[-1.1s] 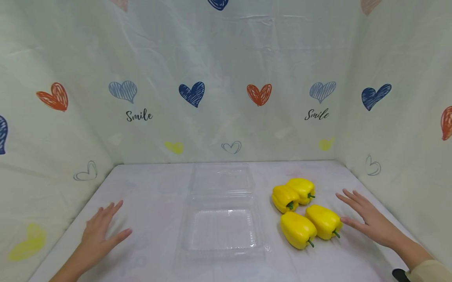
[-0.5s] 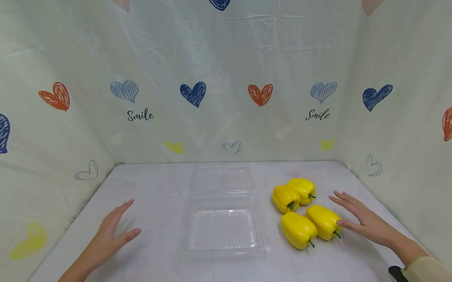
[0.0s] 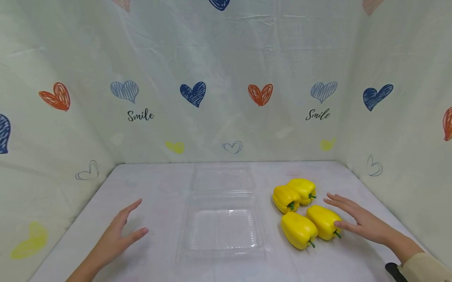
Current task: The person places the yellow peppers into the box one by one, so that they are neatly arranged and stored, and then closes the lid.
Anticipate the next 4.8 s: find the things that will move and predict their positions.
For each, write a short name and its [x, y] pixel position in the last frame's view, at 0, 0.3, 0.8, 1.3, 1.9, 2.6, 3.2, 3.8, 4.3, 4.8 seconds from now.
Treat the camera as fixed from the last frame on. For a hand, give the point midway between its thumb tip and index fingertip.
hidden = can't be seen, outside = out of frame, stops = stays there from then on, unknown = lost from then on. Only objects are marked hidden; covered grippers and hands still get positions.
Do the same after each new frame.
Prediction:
yellow bell pepper: [324, 222] [324, 222] [324, 222] [324, 221] [323, 221] [322, 219] [322, 219] [322, 218] [323, 212] [324, 206]
left hand: [140, 216] [148, 217] [166, 221] [177, 221] [181, 226] [182, 226] stops
right hand: [329, 214] [325, 217] [322, 219] [325, 216] [324, 218] [333, 223] [323, 223] [321, 220] [325, 215] [326, 208]

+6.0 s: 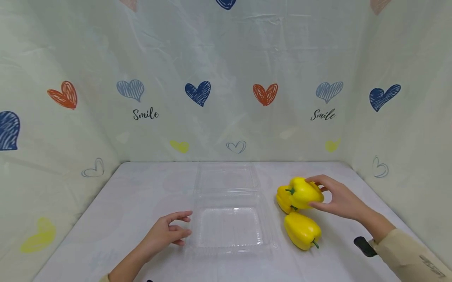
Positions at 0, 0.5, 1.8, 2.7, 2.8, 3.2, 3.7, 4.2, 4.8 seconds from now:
yellow bell pepper: [306, 193] [291, 189] [260, 184] [238, 184] [235, 186] [226, 191] [219, 200] [217, 208] [217, 208]
right hand: [306, 195] [292, 189] [260, 184] [236, 186] [234, 186] [223, 191] [214, 200] [211, 210] [216, 207]

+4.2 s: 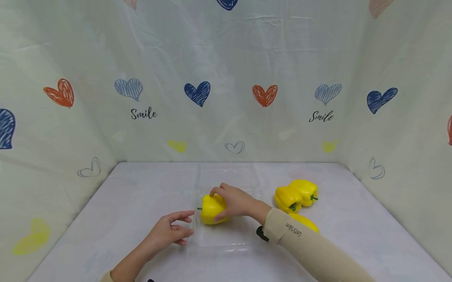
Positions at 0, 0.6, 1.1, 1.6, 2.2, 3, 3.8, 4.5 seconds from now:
yellow bell pepper: [305, 222] [305, 222] [305, 222] [305, 222] [305, 222] [305, 222] [304, 233] [302, 237]
right hand: [209, 211] [215, 209] [226, 206] [239, 204] [254, 205] [275, 208] [296, 216] [306, 231]

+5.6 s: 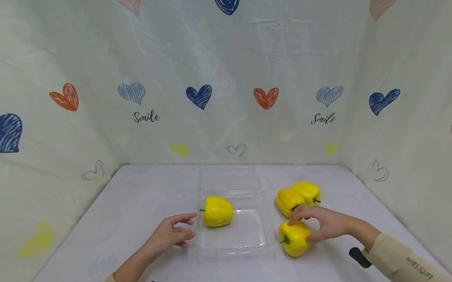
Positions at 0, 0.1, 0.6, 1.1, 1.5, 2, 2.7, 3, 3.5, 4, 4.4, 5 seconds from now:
yellow bell pepper: [295, 238] [296, 239] [295, 237] [296, 228] [298, 221] [290, 213] [277, 207] [270, 205] [260, 203] [252, 204] [250, 208] [248, 210]
right hand: [297, 235] [296, 238] [295, 236] [297, 227] [298, 221] [289, 214] [275, 207] [268, 205] [257, 203] [250, 205] [249, 209] [248, 211]

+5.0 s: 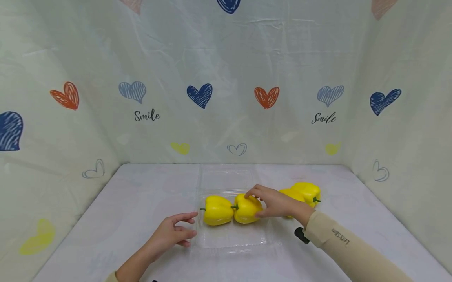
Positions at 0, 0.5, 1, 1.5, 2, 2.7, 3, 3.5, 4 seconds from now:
yellow bell pepper: [291, 196] [291, 196] [291, 196] [291, 196] [291, 196] [291, 196] [290, 204] [294, 210] [297, 212]
right hand: [248, 210] [248, 210] [255, 208] [262, 207] [270, 206] [282, 206] [287, 207] [291, 207] [294, 210]

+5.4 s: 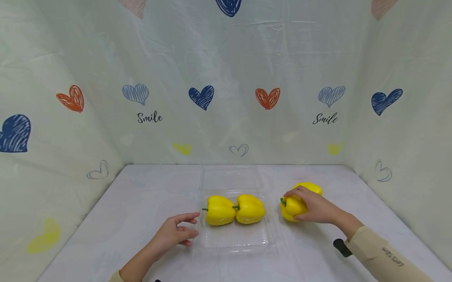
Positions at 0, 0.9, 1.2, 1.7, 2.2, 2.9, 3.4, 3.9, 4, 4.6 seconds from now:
yellow bell pepper: [294, 208] [294, 204] [291, 205] [286, 206] [278, 209] [265, 210] [258, 211] [249, 213] [246, 214] [234, 218]
right hand: [289, 211] [289, 207] [286, 208] [279, 209] [271, 211] [259, 211] [251, 212] [241, 214] [239, 214] [226, 220]

